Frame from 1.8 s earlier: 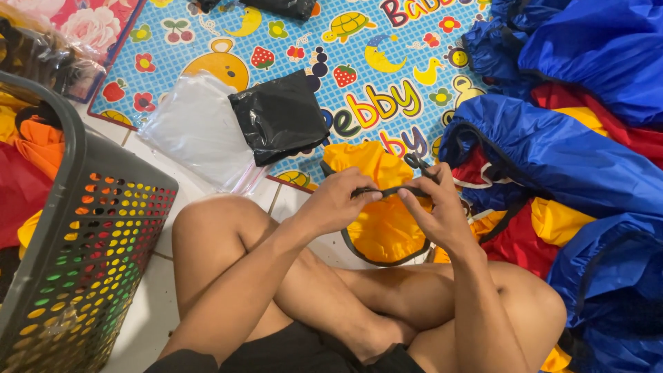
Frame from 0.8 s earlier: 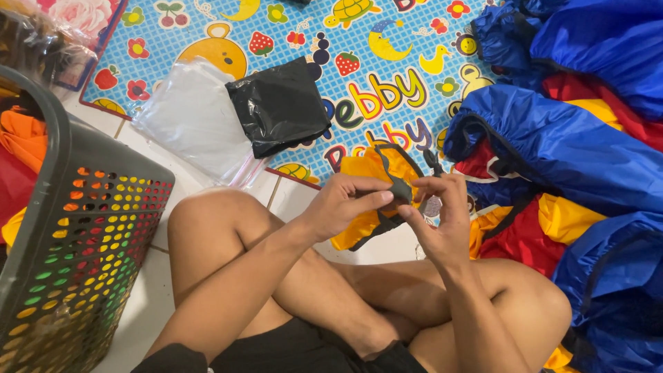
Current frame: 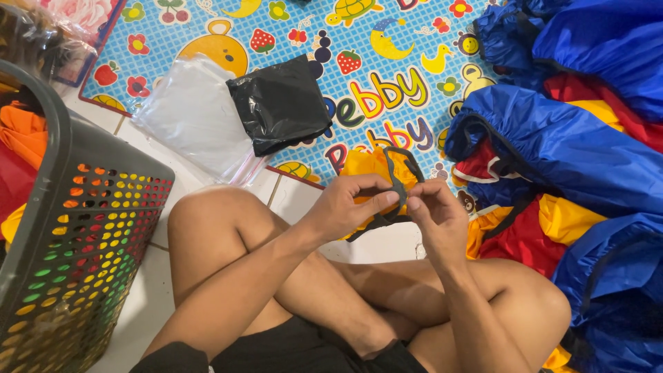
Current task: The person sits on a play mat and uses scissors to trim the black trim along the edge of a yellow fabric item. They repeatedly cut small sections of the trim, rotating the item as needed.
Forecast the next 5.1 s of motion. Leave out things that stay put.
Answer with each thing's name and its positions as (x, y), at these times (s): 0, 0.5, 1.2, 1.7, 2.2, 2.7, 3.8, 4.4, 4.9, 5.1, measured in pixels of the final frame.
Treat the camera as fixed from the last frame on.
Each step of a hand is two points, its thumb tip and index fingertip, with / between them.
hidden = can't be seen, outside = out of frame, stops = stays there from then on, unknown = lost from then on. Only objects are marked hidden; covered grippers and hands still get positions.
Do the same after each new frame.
yellow fabric cover with black trim: (381, 184) (381, 188) (393, 214) (384, 221) (369, 199) (375, 232) (358, 239) (351, 193) (350, 211) (348, 206)
small black-handled scissors: hidden hidden (424, 178) (426, 180) (438, 189) (472, 158) (432, 207) (429, 206) (407, 210) (405, 211)
left hand: (396, 196)/(402, 197) (389, 191)/(390, 185) (390, 204)/(387, 193) (400, 210)/(399, 194) (389, 200)/(394, 190) (392, 210)/(405, 196) (376, 202)/(384, 195) (373, 206)/(381, 201) (374, 211)/(380, 206) (374, 213)/(379, 207)
right hand: (408, 196)/(409, 195) (403, 203)/(409, 189) (401, 210)/(411, 187) (410, 204)/(412, 192) (448, 180)/(449, 169) (463, 198)/(478, 151) (429, 238)/(434, 189) (436, 215)/(435, 191) (419, 217)/(412, 198) (418, 218)/(412, 200)

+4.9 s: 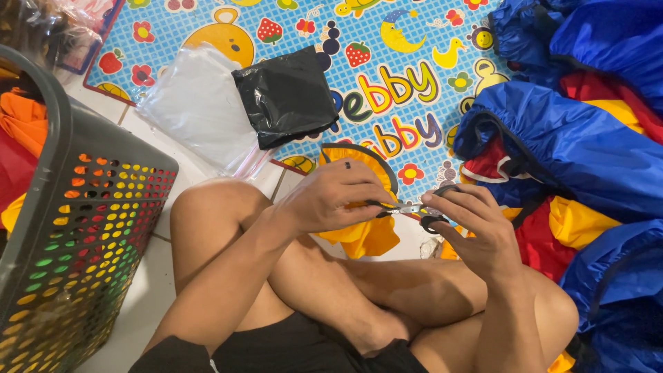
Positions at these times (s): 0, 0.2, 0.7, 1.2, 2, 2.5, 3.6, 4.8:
yellow fabric cover with black trim: (360, 207) (359, 203) (356, 229) (353, 219) (345, 214) (341, 232) (343, 218) (341, 223)
small black-handled scissors: (418, 208) (417, 209) (417, 208) (417, 207) (439, 223) (405, 213) (400, 218) (397, 218)
left hand: (385, 209)/(392, 203) (386, 210)/(390, 204) (384, 211)/(389, 202) (383, 208)/(385, 202) (375, 198)/(378, 190) (376, 212)/(382, 206) (372, 210)/(378, 212) (371, 216)/(375, 216)
right hand: (430, 216)/(425, 196) (430, 217)/(424, 197) (431, 215)/(424, 196) (429, 211)/(421, 198) (444, 245)/(437, 202) (411, 232)/(407, 202) (410, 234)/(398, 208) (406, 230)/(392, 209)

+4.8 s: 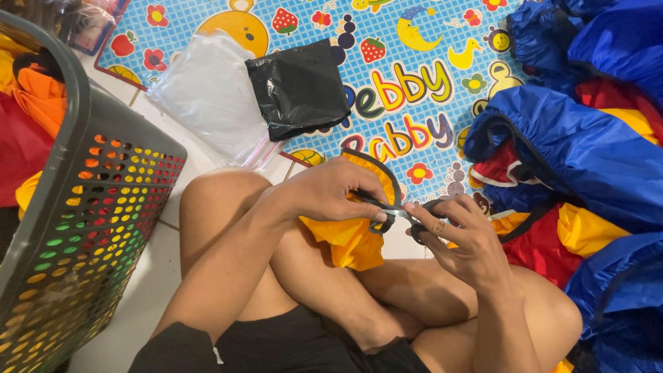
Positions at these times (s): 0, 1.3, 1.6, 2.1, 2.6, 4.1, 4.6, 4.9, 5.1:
yellow fabric cover with black trim: (353, 218) (384, 181) (391, 212) (389, 164) (406, 213) (402, 182) (399, 204) (406, 208) (402, 219)
small black-handled scissors: (408, 216) (444, 204) (435, 209) (436, 207) (429, 204) (451, 212) (453, 202) (459, 208) (456, 211)
left hand: (383, 212)/(388, 212) (380, 173)/(388, 160) (402, 187)/(409, 180) (403, 186)/(408, 173) (407, 191)/(412, 180) (427, 213)/(434, 189) (410, 197)/(420, 188) (411, 199)/(417, 197) (411, 206)/(415, 199)
right hand: (416, 229)/(404, 206) (445, 233)/(448, 190) (427, 238)/(435, 195) (425, 231)/(437, 191) (424, 228)/(434, 191) (423, 217)/(454, 191) (434, 216)/(467, 184) (450, 236)/(483, 190) (454, 243)/(477, 196)

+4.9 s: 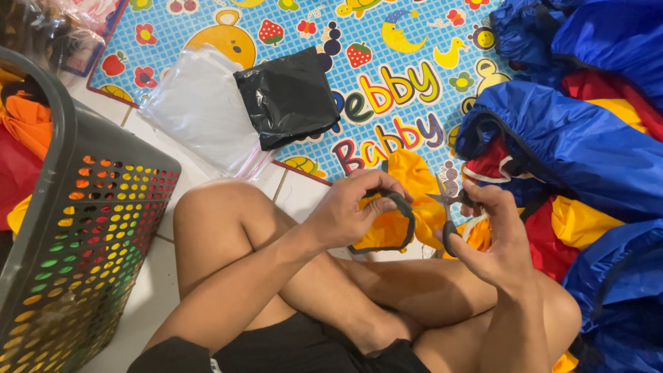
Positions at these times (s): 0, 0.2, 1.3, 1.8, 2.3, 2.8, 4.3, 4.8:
yellow fabric cover with black trim: (394, 207) (390, 219) (387, 228) (385, 231) (385, 230) (386, 230) (381, 212) (385, 206)
small black-handled scissors: (449, 205) (446, 208) (427, 228) (427, 227) (425, 228) (426, 225) (483, 171) (435, 194)
left hand: (398, 198)/(404, 196) (398, 205)/(402, 198) (395, 229)/(400, 229) (394, 225)/(398, 226) (393, 226)/(398, 228) (394, 228)/(396, 232) (388, 193)/(390, 176) (403, 210)/(399, 192)
right hand: (441, 233)/(471, 186) (445, 240)/(465, 192) (437, 245)/(434, 207) (437, 246)/(434, 205) (436, 245)/(431, 208) (434, 238)/(431, 209) (486, 179)/(484, 173) (432, 206)/(453, 232)

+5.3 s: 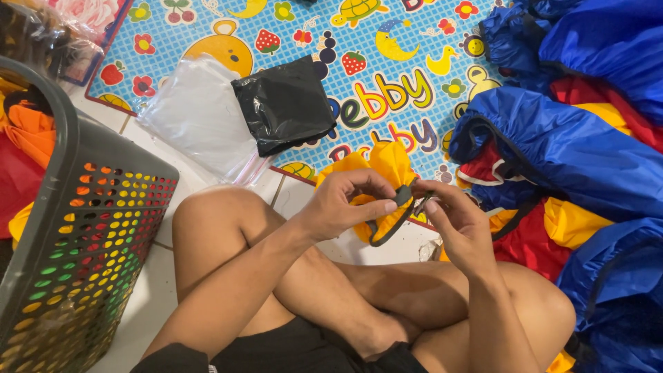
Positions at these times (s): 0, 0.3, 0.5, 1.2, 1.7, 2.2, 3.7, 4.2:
yellow fabric cover with black trim: (379, 189) (395, 177) (386, 190) (383, 208) (373, 213) (364, 216) stops
small black-handled scissors: (425, 203) (438, 202) (445, 205) (431, 219) (436, 205) (416, 203) (424, 217) (408, 225)
left hand: (393, 208)/(395, 196) (391, 204)/(384, 194) (392, 207)/(385, 185) (399, 208)/(402, 184) (388, 198)/(399, 184) (382, 208)/(393, 200) (385, 207)/(381, 206) (387, 220)/(377, 215)
right hand: (427, 204)/(422, 177) (432, 216)/(439, 174) (432, 221)/(440, 182) (424, 237)/(443, 204) (420, 234)/(453, 192) (397, 226)/(435, 190) (428, 237)/(427, 208) (420, 247)/(414, 215)

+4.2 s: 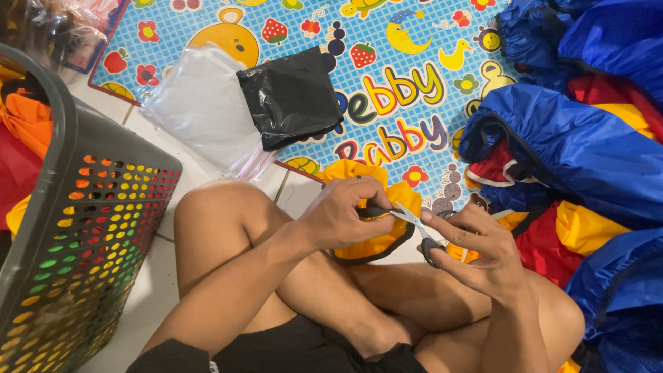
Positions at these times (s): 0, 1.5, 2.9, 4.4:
left hand: (399, 219)/(388, 214) (390, 227)/(382, 223) (392, 215)/(390, 211) (391, 215)/(397, 203)
right hand: (431, 247)/(427, 215) (428, 249)/(417, 226) (425, 241)/(418, 214) (426, 244)/(418, 216)

